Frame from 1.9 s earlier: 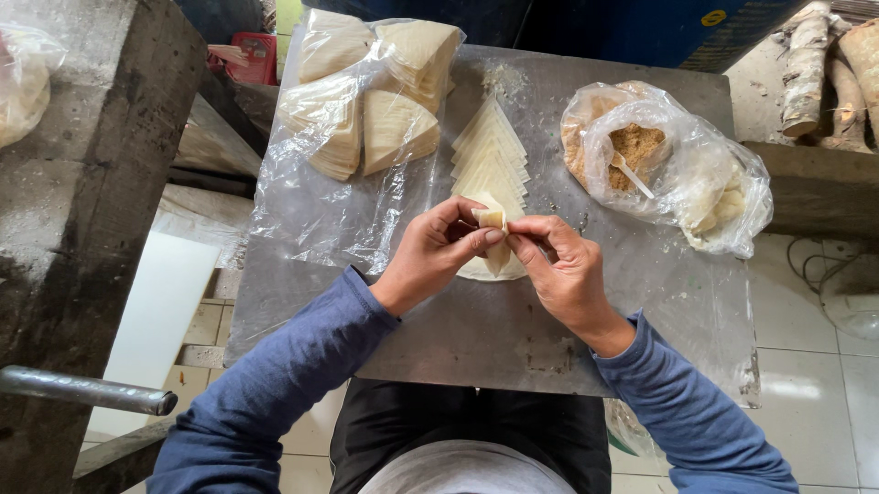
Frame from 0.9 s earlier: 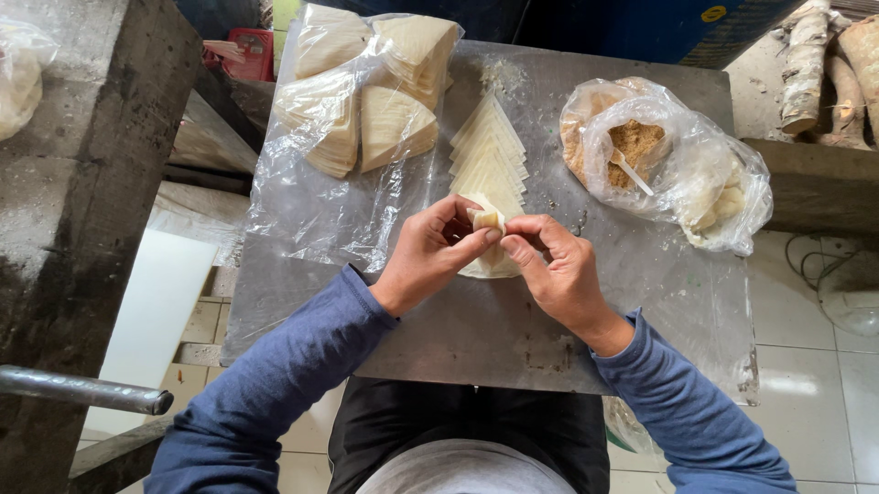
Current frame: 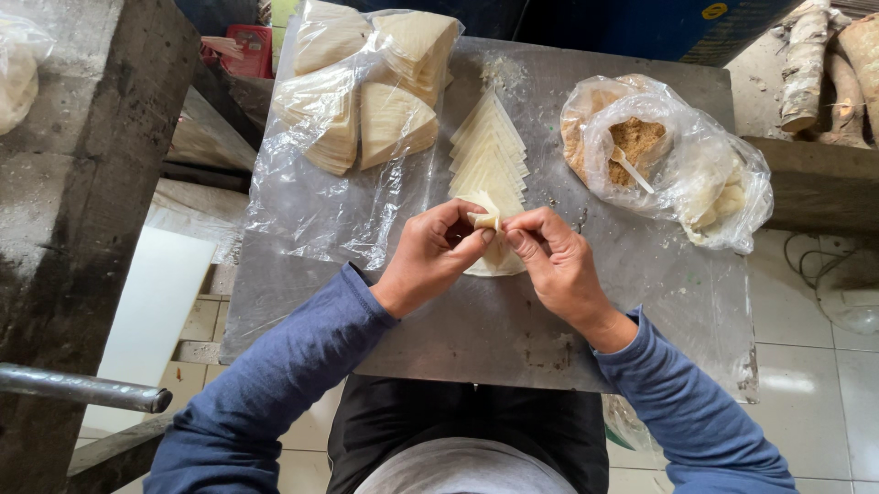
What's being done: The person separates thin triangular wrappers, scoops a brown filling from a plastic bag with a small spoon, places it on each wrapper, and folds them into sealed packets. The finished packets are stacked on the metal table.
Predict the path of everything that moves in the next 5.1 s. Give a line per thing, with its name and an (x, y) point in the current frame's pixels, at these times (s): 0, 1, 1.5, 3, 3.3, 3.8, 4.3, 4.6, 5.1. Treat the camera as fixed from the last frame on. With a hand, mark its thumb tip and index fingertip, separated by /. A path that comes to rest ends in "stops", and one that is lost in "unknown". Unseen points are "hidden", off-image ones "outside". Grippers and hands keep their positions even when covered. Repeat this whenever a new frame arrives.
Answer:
small stack of triangular wrappers: (490, 233) (492, 234) (494, 234) (504, 254) (504, 257) (506, 258) (503, 254) (501, 250) (498, 246)
left hand: (489, 236)/(489, 220) (488, 234)/(486, 224) (491, 233)/(483, 214) (501, 243)/(496, 233) (497, 246)/(492, 238) (500, 248)/(487, 237) (496, 245)/(480, 232) (496, 244)/(483, 231) (490, 237)/(478, 222)

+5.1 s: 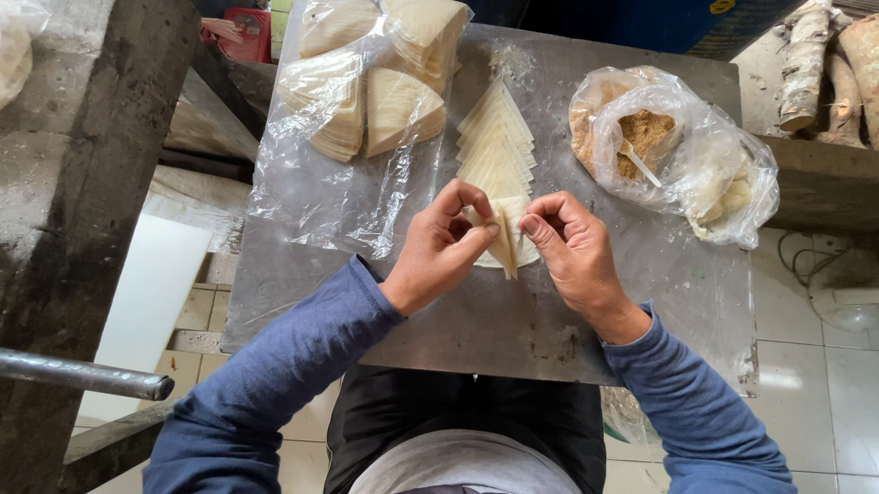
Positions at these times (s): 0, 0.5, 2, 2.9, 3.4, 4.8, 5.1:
small stack of triangular wrappers: (503, 240) (504, 241) (500, 235) (466, 186) (422, 150) (463, 183) (498, 211)
single thin triangular wrapper: hidden hidden (519, 225) (528, 188) (549, 183) (490, 243) (490, 243)
left hand: (495, 231)/(483, 215) (500, 235)/(482, 216) (494, 228)/(477, 213) (448, 183)/(425, 156) (404, 143)/(380, 124) (457, 181)/(437, 151) (492, 217)/(477, 179)
right hand: (526, 220)/(525, 218) (526, 223)/(516, 222) (530, 213)/(520, 210) (561, 184)/(554, 173) (561, 182)/(560, 171) (510, 240)/(518, 209) (497, 249)/(511, 201)

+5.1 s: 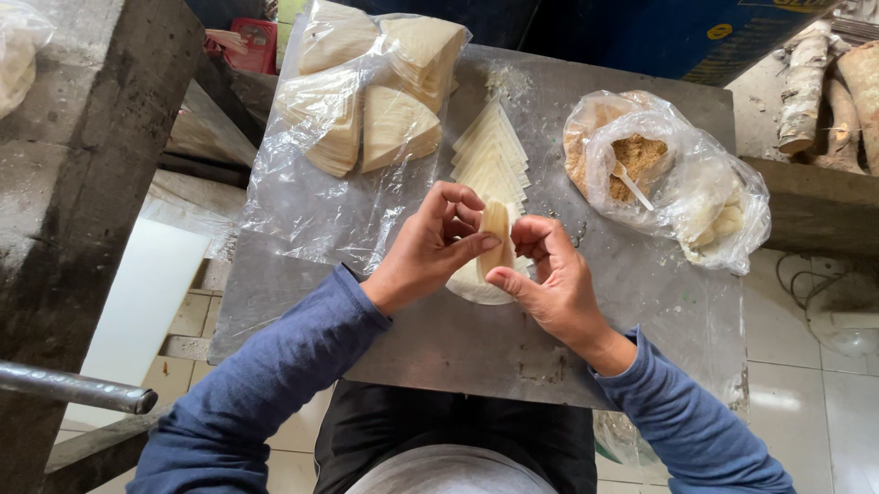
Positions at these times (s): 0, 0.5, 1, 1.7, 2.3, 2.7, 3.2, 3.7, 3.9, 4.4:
small stack of triangular wrappers: (494, 237) (466, 215) (438, 185) (439, 184) (440, 184) (437, 182) (437, 182) (436, 183) (439, 185) (497, 228)
single thin triangular wrapper: hidden (531, 225) (544, 226) (537, 208) (556, 224) (481, 270) (479, 268) (478, 271) (474, 278) (481, 289)
left hand: (488, 242)/(474, 205) (462, 207)/(443, 177) (430, 173)/(407, 151) (430, 172)/(407, 150) (432, 173)/(407, 151) (429, 171)/(406, 152) (429, 173)/(404, 152) (429, 174)/(406, 153) (433, 175)/(409, 154) (483, 226)/(476, 189)
right hand: (493, 276)/(507, 227) (550, 219)/(547, 208) (565, 220)/(572, 194) (559, 224)/(553, 205) (565, 214)/(575, 195) (501, 275)/(490, 256) (486, 307)/(473, 283) (484, 310)/(470, 288) (469, 313)/(469, 287) (491, 257)/(498, 207)

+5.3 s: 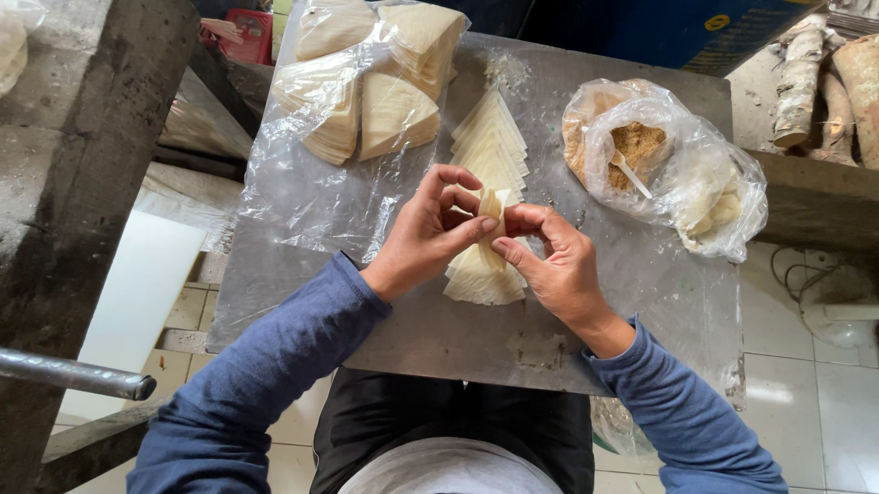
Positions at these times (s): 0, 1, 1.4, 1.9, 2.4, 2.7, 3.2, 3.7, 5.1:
small stack of triangular wrappers: (490, 224) (550, 195) (417, 312) (319, 215) (320, 180) (309, 201) (332, 220) stops
clear plastic bag of wrappers: (352, 118) (352, 118) (352, 118) (351, 103) (359, 100) (351, 100) (352, 110) (368, 111) (368, 111)
left hand: (488, 224)/(474, 186) (313, 272)/(333, 212) (284, 210)/(293, 198) (305, 169)/(296, 159) (294, 163)/(284, 156) (265, 163)/(263, 159) (322, 223)/(303, 220) (512, 276)/(511, 202) (499, 274)/(502, 199)
right hand: (498, 245)/(506, 215) (570, 197)/(565, 180) (431, 306)/(417, 297) (334, 207)/(327, 194) (331, 182)/(319, 142) (305, 239)/(286, 212) (474, 260)/(449, 242) (756, 226)/(734, 215) (731, 260)/(718, 229)

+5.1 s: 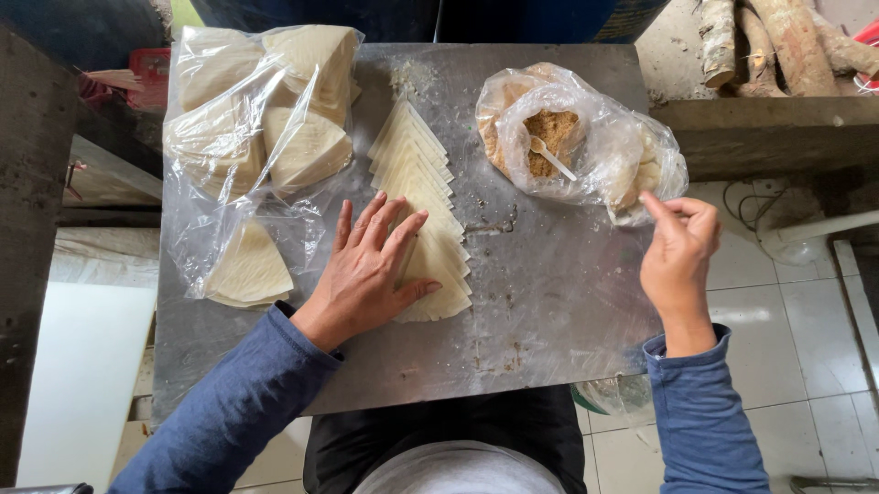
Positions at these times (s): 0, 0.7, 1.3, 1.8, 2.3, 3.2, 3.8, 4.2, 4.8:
left hand: (435, 289)/(421, 214) (434, 287)/(420, 212) (434, 291)/(418, 214) (435, 292)/(417, 214) (439, 292)/(391, 199) stops
right hand: (661, 226)/(642, 199) (644, 233)/(619, 207) (648, 229)/(629, 225) (652, 237)/(623, 223) (654, 237)/(636, 231) (458, 249)/(426, 241) (452, 244)/(430, 221) (494, 217)/(448, 228) (454, 237)/(416, 229)

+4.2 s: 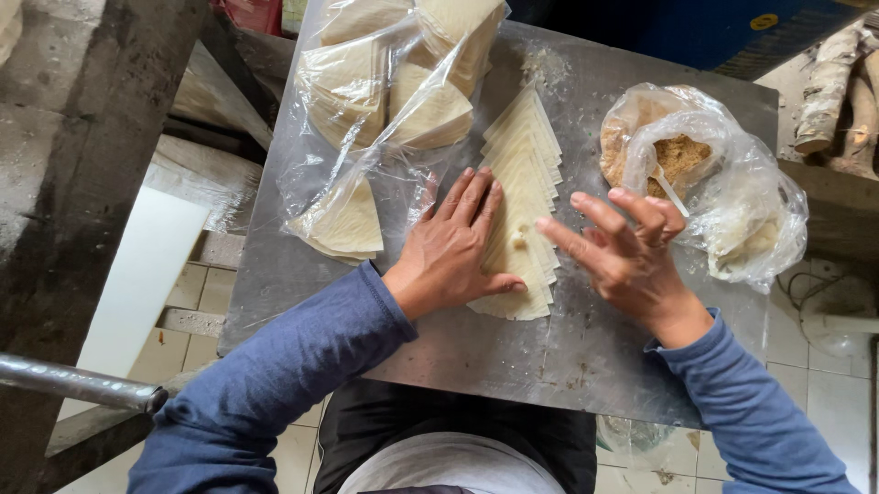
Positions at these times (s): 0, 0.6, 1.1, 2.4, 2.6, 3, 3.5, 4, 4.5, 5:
left hand: (522, 289)/(491, 182) (521, 285)/(492, 182) (521, 288)/(496, 181) (500, 197)/(498, 181) stops
right hand: (592, 227)/(543, 225) (543, 236)/(511, 218) (567, 192)/(519, 186) (555, 173)/(524, 147) (551, 177)/(518, 144) (565, 160)/(540, 143) (568, 150)/(521, 143) (573, 113)/(535, 107) (592, 102)/(531, 87) (574, 76)/(545, 76)

